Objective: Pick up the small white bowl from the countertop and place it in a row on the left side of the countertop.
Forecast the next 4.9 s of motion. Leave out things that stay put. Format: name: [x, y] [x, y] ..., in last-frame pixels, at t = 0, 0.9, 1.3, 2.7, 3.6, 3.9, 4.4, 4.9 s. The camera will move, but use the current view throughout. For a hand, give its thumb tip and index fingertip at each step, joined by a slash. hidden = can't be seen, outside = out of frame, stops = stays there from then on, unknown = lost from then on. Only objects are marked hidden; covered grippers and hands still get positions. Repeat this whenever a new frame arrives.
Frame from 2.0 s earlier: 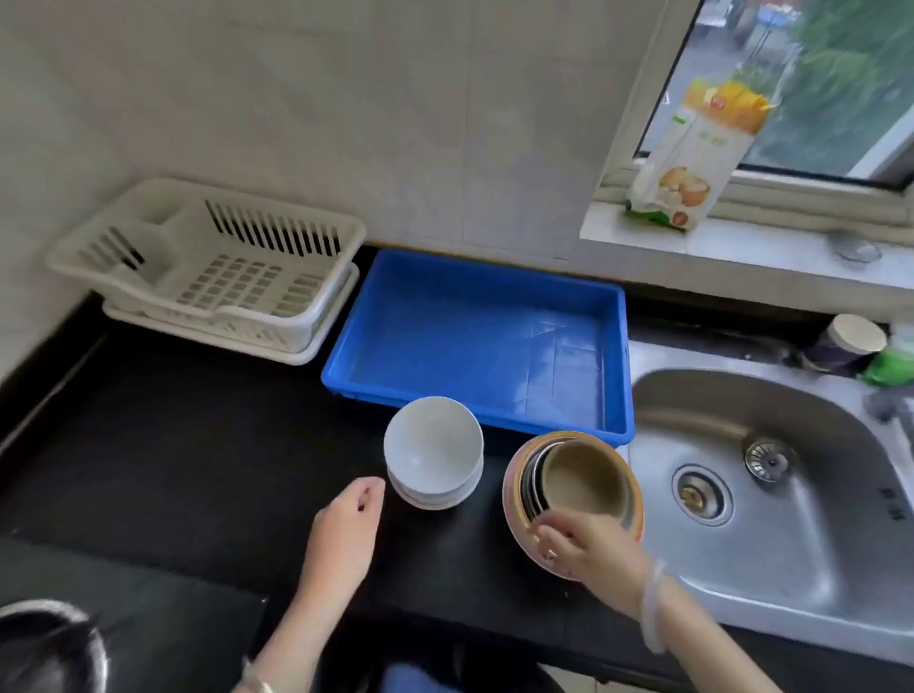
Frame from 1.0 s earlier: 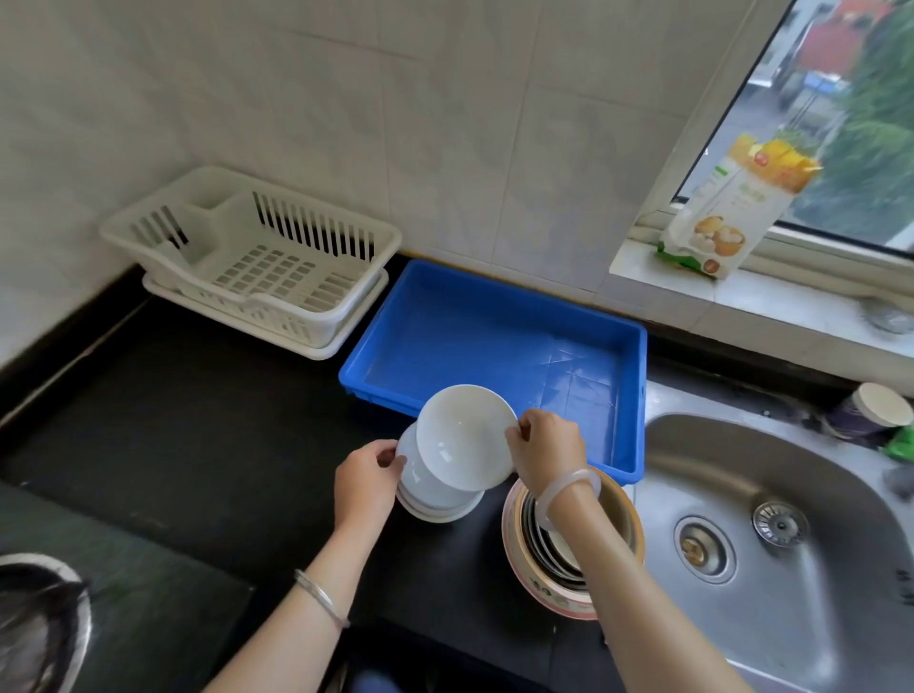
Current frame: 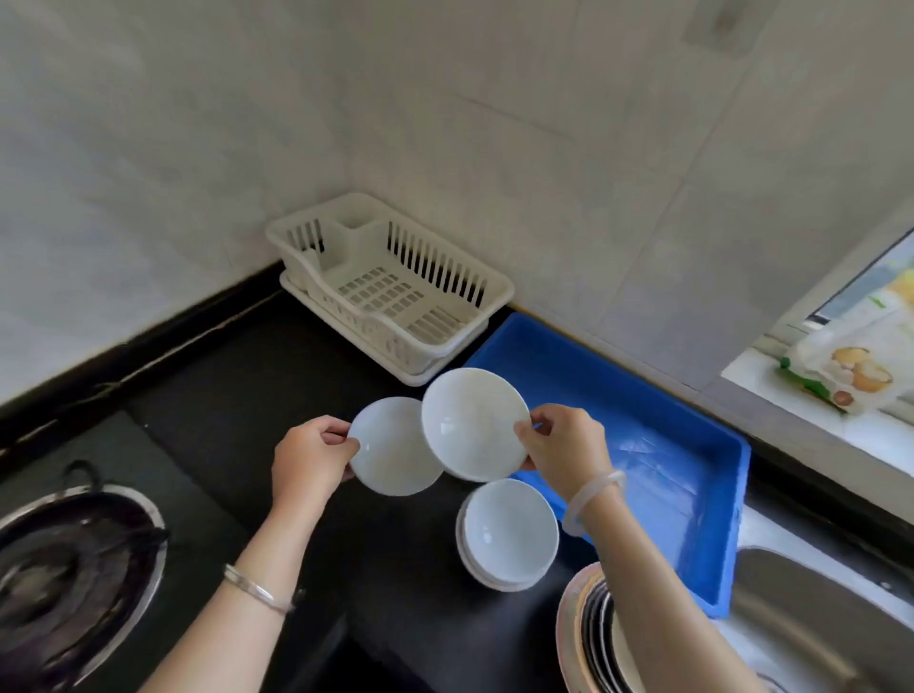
small white bowl: [476, 424] [296, 340] [283, 339] [256, 308] stops
small bluish-white bowl: [394, 446] [214, 371] [211, 370] [193, 343] stops
small white bowl: [510, 530] [510, 530] [510, 530] [510, 530] [510, 530] [510, 530] [511, 529] [536, 520]
left hand: [352, 441]/[357, 428] [185, 389]/[174, 383] [184, 391]/[172, 383] [182, 366]/[176, 371] [260, 385]/[258, 381] [385, 445]/[390, 436] [473, 517]/[469, 494] [474, 510]/[468, 493]
right hand: [527, 423]/[521, 439] [329, 343]/[324, 345] [316, 343]/[312, 343] [275, 320]/[285, 317] [321, 336]/[317, 339] [448, 416]/[444, 426] [552, 517]/[554, 522] [583, 509]/[582, 510]

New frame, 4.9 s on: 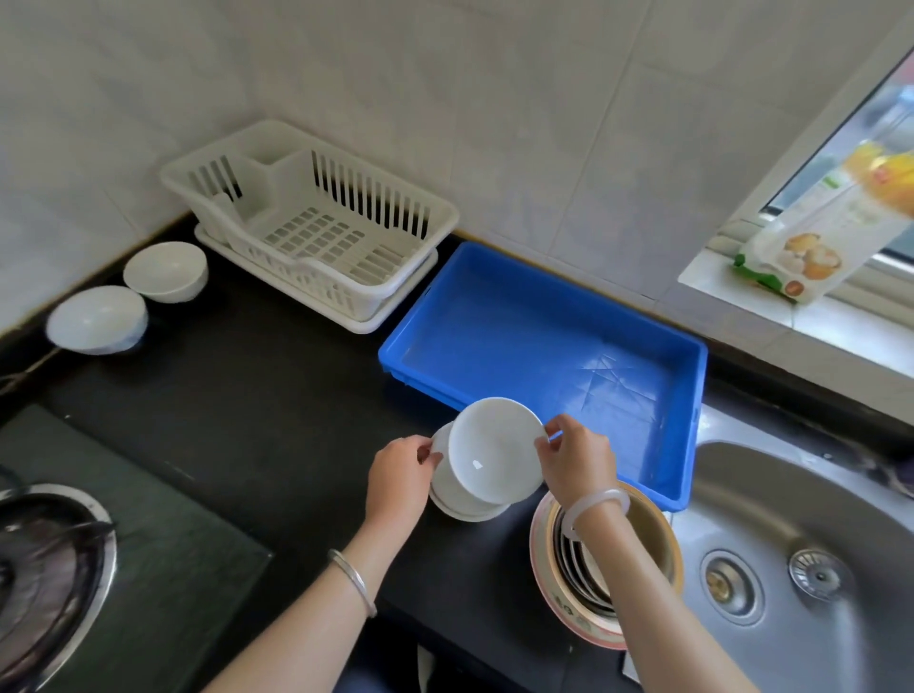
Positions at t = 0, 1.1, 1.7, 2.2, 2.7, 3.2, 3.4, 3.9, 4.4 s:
small white bowl: [497, 450] [342, 353] [254, 332] [242, 327] [235, 320] [215, 302] stops
small white bowl: [451, 479] [269, 397] [170, 382] [165, 374] [154, 365] stops
left hand: [435, 450]/[429, 434] [219, 408]/[224, 400] [129, 407]/[124, 401] [132, 403]/[126, 401] [146, 394]/[142, 401] [143, 386]/[140, 392] [144, 387]/[140, 392] [157, 392]/[153, 399] [344, 452]/[345, 439]
right hand: [544, 432]/[543, 432] [393, 343]/[387, 339] [295, 333]/[299, 327] [280, 335]/[288, 329] [269, 340]/[276, 330] [245, 322]/[259, 313] [244, 318]/[259, 313] [251, 319]/[261, 319] [433, 392]/[421, 395]

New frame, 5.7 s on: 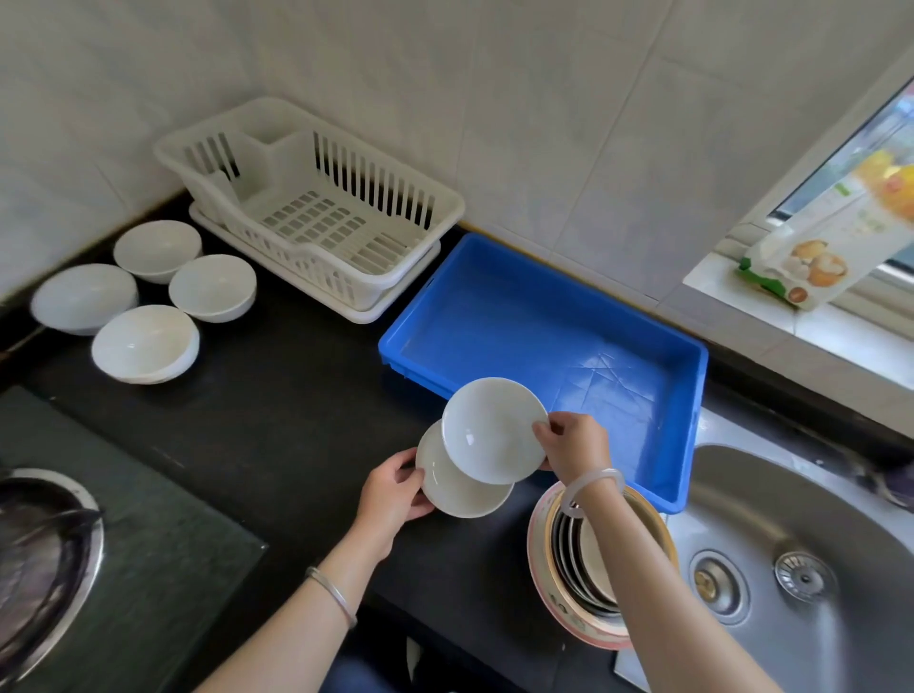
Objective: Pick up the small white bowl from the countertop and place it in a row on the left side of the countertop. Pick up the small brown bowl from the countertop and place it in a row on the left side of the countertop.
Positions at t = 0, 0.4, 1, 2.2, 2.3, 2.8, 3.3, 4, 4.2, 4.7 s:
small white bowl: [496, 430] [424, 385] [310, 350] [290, 328] [285, 325] stops
white bowl with blue pattern: [461, 473] [360, 422] [208, 407] [213, 389] stops
left hand: [423, 466]/[419, 446] [317, 439]/[308, 421] [170, 442]/[159, 430] [193, 422]/[177, 420] [194, 422]/[176, 421] [192, 425]/[178, 420] [295, 447]/[290, 434] [589, 520]/[587, 498] [585, 519]/[586, 496] [588, 508]/[584, 506]
right hand: [543, 425]/[539, 448] [469, 384]/[462, 395] [348, 363]/[346, 354] [323, 345]/[324, 345] [317, 343]/[319, 343] [310, 336]/[318, 342] [378, 359]/[364, 363] [660, 547]/[661, 541] [655, 544]/[663, 543] [678, 544]/[686, 554]

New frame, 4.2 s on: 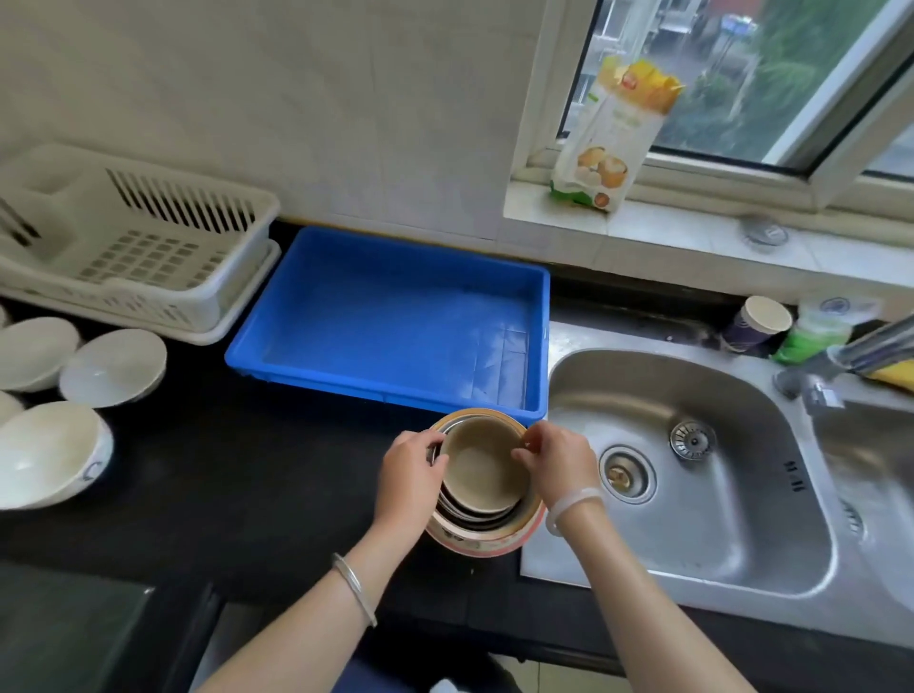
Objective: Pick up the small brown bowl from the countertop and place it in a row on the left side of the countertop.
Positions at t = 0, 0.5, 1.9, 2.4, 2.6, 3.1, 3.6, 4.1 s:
small brown bowl: [483, 464] [491, 464] [261, 391] [190, 404] [189, 403] stops
small brown bowl: hidden [465, 504] [213, 464] [146, 489] [148, 484] [149, 482] [136, 483] [136, 483]
left hand: [443, 448]/[443, 429] [442, 437]/[445, 438] [155, 490]/[159, 489] [99, 527]/[101, 526] [105, 525]/[103, 522] [106, 524]/[99, 518] [74, 520]/[71, 506] [370, 435]/[373, 419]
right hand: [515, 449]/[523, 446] [533, 441]/[538, 447] [314, 383]/[309, 382] [239, 399]/[241, 390] [233, 399]/[239, 390] [227, 396]/[236, 393] [250, 385]/[248, 389] [496, 429]/[496, 430]

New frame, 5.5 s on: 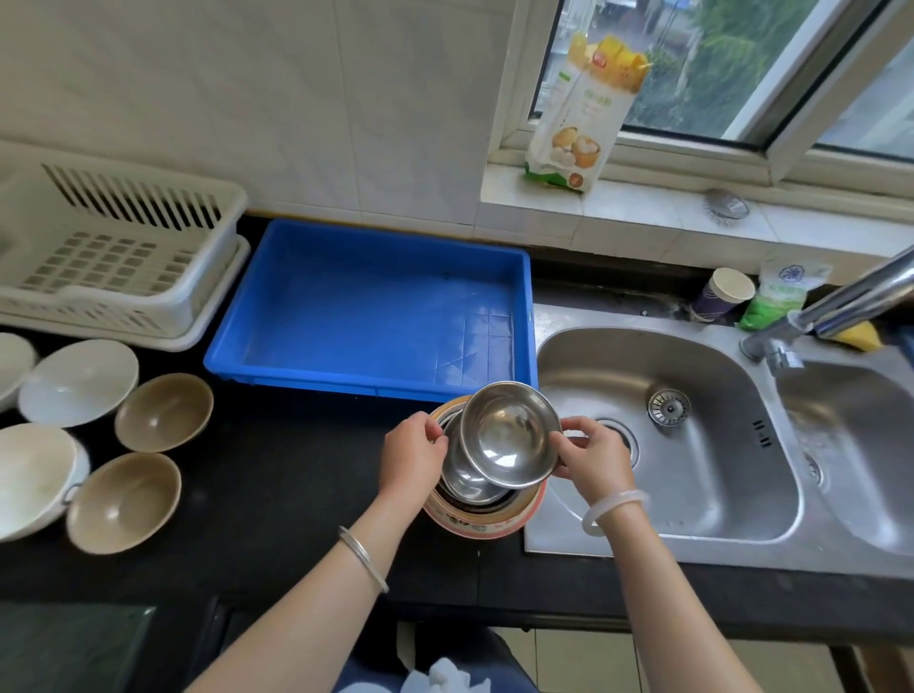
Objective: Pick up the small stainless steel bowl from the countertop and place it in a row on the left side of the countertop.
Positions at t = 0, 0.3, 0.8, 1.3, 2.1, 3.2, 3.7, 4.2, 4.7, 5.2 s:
small stainless steel bowl: [510, 433] [486, 401] [335, 403] [266, 423] [261, 425] [251, 425] stops
small stainless steel bowl: [470, 463] [436, 423] [286, 470] [240, 512] [239, 518] [221, 521] stops
small stainless steel bowl: hidden [469, 459] [469, 459] [469, 459] [469, 459] [469, 459] [469, 459] [476, 458] [475, 450] [460, 432]
small stainless steel bowl: hidden hidden hidden hidden hidden hidden hidden [493, 507] [488, 500] [490, 485]
left hand: [442, 432]/[443, 434] [398, 413]/[398, 410] [230, 499]/[231, 502] [186, 555]/[184, 556] [180, 556]/[173, 549] [232, 486]/[238, 470] [459, 440]/[442, 416] [437, 427]/[440, 415] [435, 417]/[429, 421] [416, 406]/[412, 423]
right hand: [553, 438]/[550, 435] [526, 401]/[525, 400] [380, 402]/[372, 397] [315, 417]/[307, 415] [302, 423]/[306, 416] [430, 408]/[422, 410] [524, 463]/[533, 452] [525, 470]/[534, 450] [521, 468]/[535, 448] [523, 458]/[532, 447]

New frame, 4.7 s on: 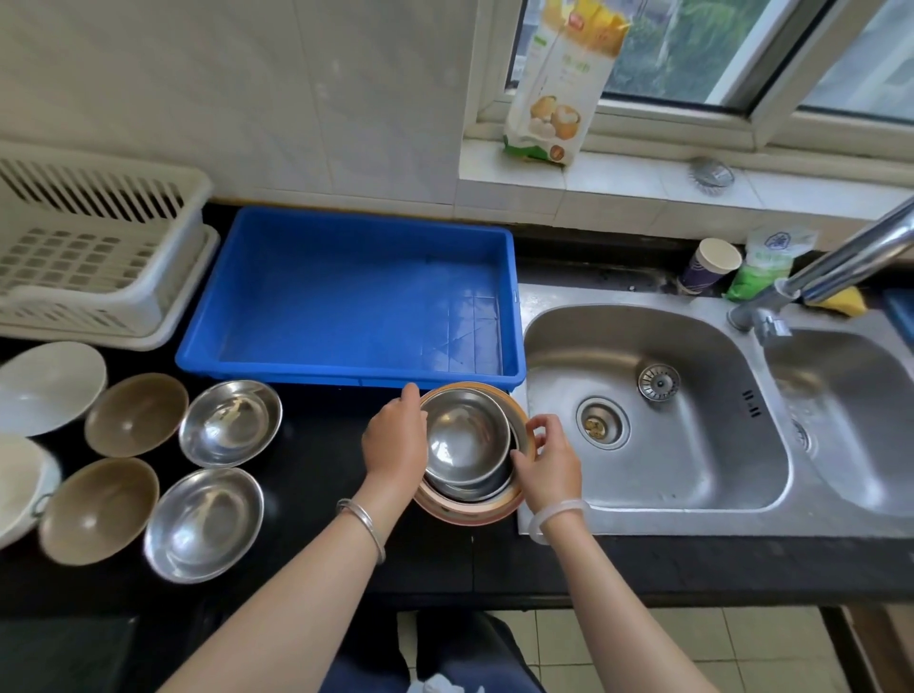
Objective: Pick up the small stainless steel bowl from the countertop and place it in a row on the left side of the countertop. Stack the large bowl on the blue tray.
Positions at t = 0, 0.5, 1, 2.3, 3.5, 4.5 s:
small stainless steel bowl: [463, 436] [447, 419] [390, 400] [325, 540] [313, 533] [308, 529]
small stainless steel bowl: [478, 486] [480, 471] [485, 412] [327, 433] [322, 430] [329, 425]
left hand: [421, 404]/[415, 409] [400, 394]/[397, 413] [333, 396]/[332, 410] [267, 552]/[281, 565] [251, 560]/[263, 564] [411, 449]/[412, 448]
right hand: [511, 452]/[524, 430] [512, 441]/[521, 430] [538, 403]/[532, 411] [377, 408]/[377, 417] [373, 397]/[376, 412] [524, 428]/[516, 439]

